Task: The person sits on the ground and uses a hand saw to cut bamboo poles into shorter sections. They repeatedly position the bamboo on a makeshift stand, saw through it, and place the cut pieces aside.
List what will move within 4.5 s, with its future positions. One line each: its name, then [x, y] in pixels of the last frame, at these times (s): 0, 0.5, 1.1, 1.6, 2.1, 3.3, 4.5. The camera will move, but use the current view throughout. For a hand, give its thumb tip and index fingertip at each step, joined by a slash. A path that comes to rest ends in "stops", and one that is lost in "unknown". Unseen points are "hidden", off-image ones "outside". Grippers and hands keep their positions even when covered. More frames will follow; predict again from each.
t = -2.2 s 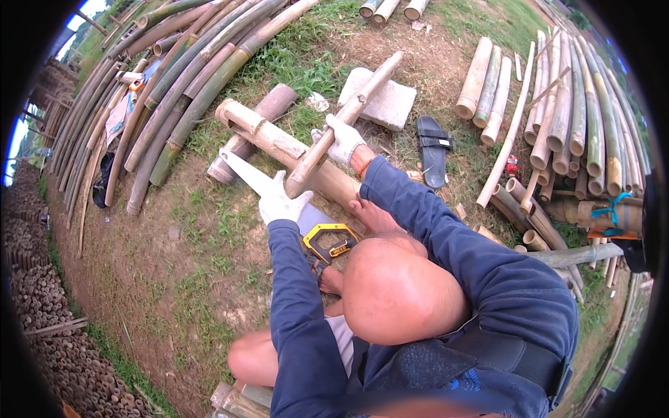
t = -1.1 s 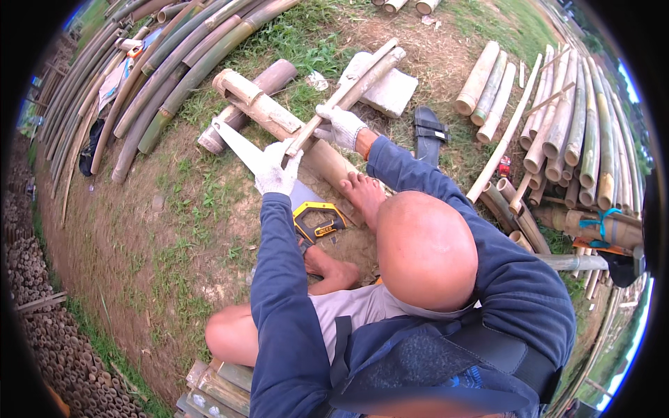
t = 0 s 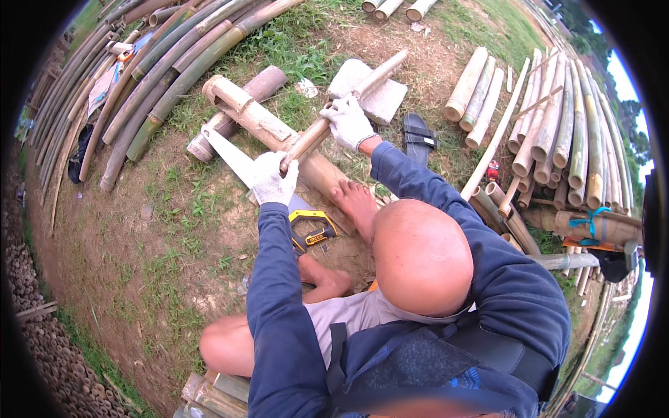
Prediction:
pale bamboo pole: [337, 117] [337, 119] [340, 109] [340, 109] [340, 109] [346, 106] [328, 125]
thin bamboo stick: [345, 104] [343, 105] [345, 96] [345, 93] [344, 96] [353, 89] [332, 102]
left hand: [295, 162]/[283, 155] [293, 186]/[267, 162] [301, 171]/[279, 143] [301, 170]/[280, 139] [301, 170]/[282, 143] [298, 171]/[280, 146] [213, 177]/[194, 171]
right hand: [333, 122]/[324, 114] [322, 130]/[311, 128] [320, 127]/[309, 124] [322, 126]/[311, 123] [320, 127]/[312, 123] [318, 132]/[308, 128] [310, 232]/[305, 221]

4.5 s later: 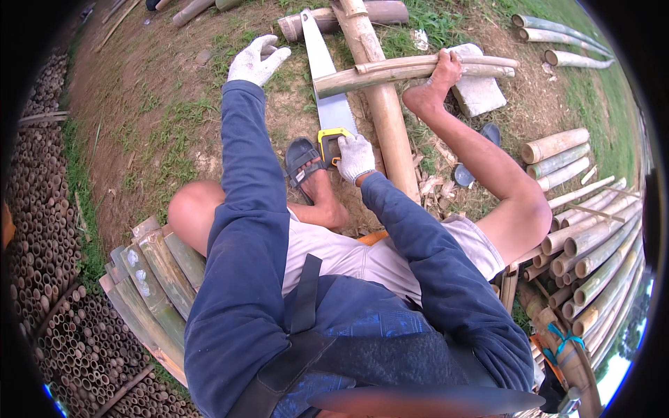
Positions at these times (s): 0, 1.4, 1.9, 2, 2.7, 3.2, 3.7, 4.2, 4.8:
hand saw with yellow and black handle: [331, 99] [295, 92] [336, 59] [383, 71] [390, 102] [388, 90] [411, 131] [407, 131] [404, 116]
left hand: [288, 53]/[273, 39] [293, 96]/[293, 98] [318, 42]/[316, 43] [344, 60]/[337, 50] [342, 99]/[333, 74] [341, 96]/[331, 76] [340, 96]/[330, 77] [338, 87]/[328, 69] [339, 87]/[329, 71]
right hand: [341, 156]/[343, 144] [338, 168]/[333, 143] [340, 142]/[353, 107] [386, 146]/[405, 122] [391, 170]/[407, 149] [383, 158]/[401, 135] [406, 203]/[422, 184] [408, 205]/[427, 184] [406, 189]/[418, 163]

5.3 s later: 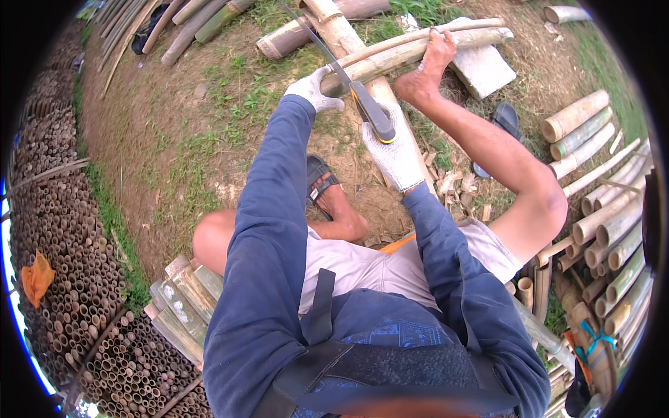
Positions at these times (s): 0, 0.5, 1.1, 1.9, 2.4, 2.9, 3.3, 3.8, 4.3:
hand saw with yellow and black handle: [344, 78] [341, 75] [337, 73] [343, 83] [335, 70] [357, 104] [402, 193] [384, 146] [353, 98]
left hand: [341, 106]/[326, 68] [340, 104]/[322, 76] stops
right hand: [365, 129]/[374, 104] [363, 125]/[371, 100] [354, 128]/[362, 103] [370, 148]/[377, 126] [362, 130]/[370, 109] [381, 171]/[389, 145] [416, 256]/[425, 228] [405, 212]/[414, 185] [375, 162]/[381, 137]

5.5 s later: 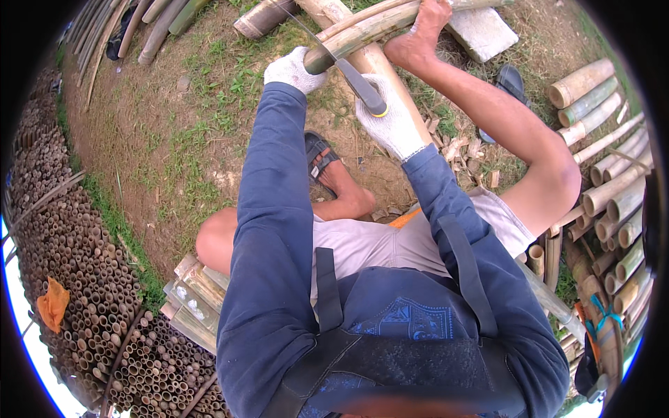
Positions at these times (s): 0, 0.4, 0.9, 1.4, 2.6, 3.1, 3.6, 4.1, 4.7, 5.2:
pale bamboo pole: [400, 18] [396, 18] [393, 19] [400, 18] [399, 19] [396, 19] [397, 19] [407, 17] [407, 17] [421, 17]
hand saw with yellow and black handle: [329, 54] [375, 109] [407, 170] [397, 148] [376, 113] [378, 110] [346, 79] [359, 94] [374, 113] [500, 106]
short bamboo piece: hidden hidden hidden hidden [322, 65] [320, 67] [312, 61] [303, 64] [290, 92] [281, 113]
left hand: [325, 72]/[308, 54] [326, 72]/[310, 54] [325, 73]/[308, 53] [327, 74]/[309, 53] [333, 79]/[315, 55] [333, 81]/[314, 60] [326, 76]/[305, 53] [318, 75]/[295, 56] [326, 53]/[328, 48] [334, 42]/[333, 42]
right hand: [363, 115]/[366, 89] [406, 176]/[409, 147] [427, 225]/[432, 196] [418, 207]/[426, 178] [402, 178]/[410, 151] [409, 180]/[417, 158] [373, 143]/[379, 120] [385, 155]/[391, 131] [404, 190]/[414, 167] [525, 258]/[544, 247]

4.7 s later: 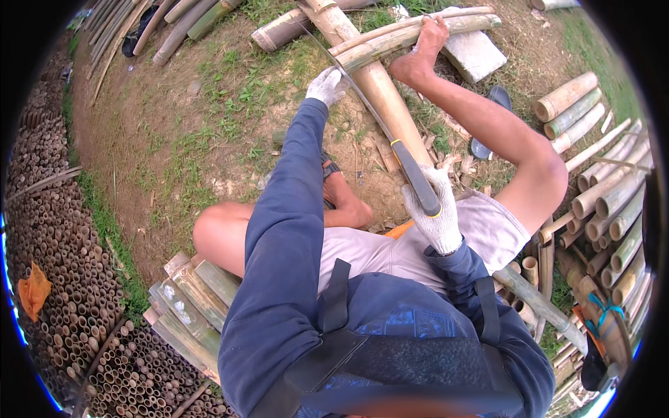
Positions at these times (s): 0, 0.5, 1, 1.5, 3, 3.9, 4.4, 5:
pale bamboo pole: [414, 37] [422, 37] [436, 41] [476, 70] [585, 126] [580, 128] stops
hand saw with yellow and black handle: [378, 121] [490, 108] [558, 154] [464, 135] [468, 140] stops
short bamboo piece: [297, 105] [286, 125] [286, 125] [286, 125] [290, 130] [378, 144] [455, 166] hidden
left hand: [333, 71]/[335, 67] [341, 62]/[339, 63] [359, 64]/[329, 52] [398, 110]/[395, 106] [294, 135]/[281, 121] [299, 112]/[286, 97] [414, 143]/[422, 120] [368, 101]/[368, 85]
right hand: [405, 192]/[416, 169] [526, 240]/[542, 227] [542, 226]/[559, 221] [440, 199]/[445, 192] [562, 127]/[574, 137] [410, 158]/[411, 141] [468, 150]/[461, 142] [470, 310]/[474, 304]

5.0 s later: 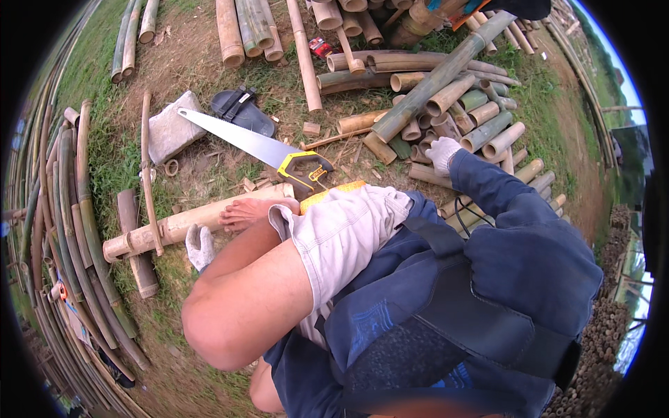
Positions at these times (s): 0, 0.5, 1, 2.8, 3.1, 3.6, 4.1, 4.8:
thick green bamboo pole: hidden hidden hidden [235, 189] [177, 196] [172, 197] [176, 193] [176, 204]
left hand: [206, 232]/[195, 227] [209, 234]/[197, 228] [209, 236]/[198, 230] [189, 282]/[190, 275] [193, 289]/[196, 283] [193, 276]/[185, 283] [201, 270]/[189, 281] [196, 270]/[186, 281]
right hand: [434, 164]/[430, 156] [394, 99]/[392, 92] [392, 108]/[388, 101] [238, 171]/[238, 189] [183, 178]/[183, 179] [161, 192]/[161, 181] [138, 182]/[146, 165] [140, 174]/[142, 173]

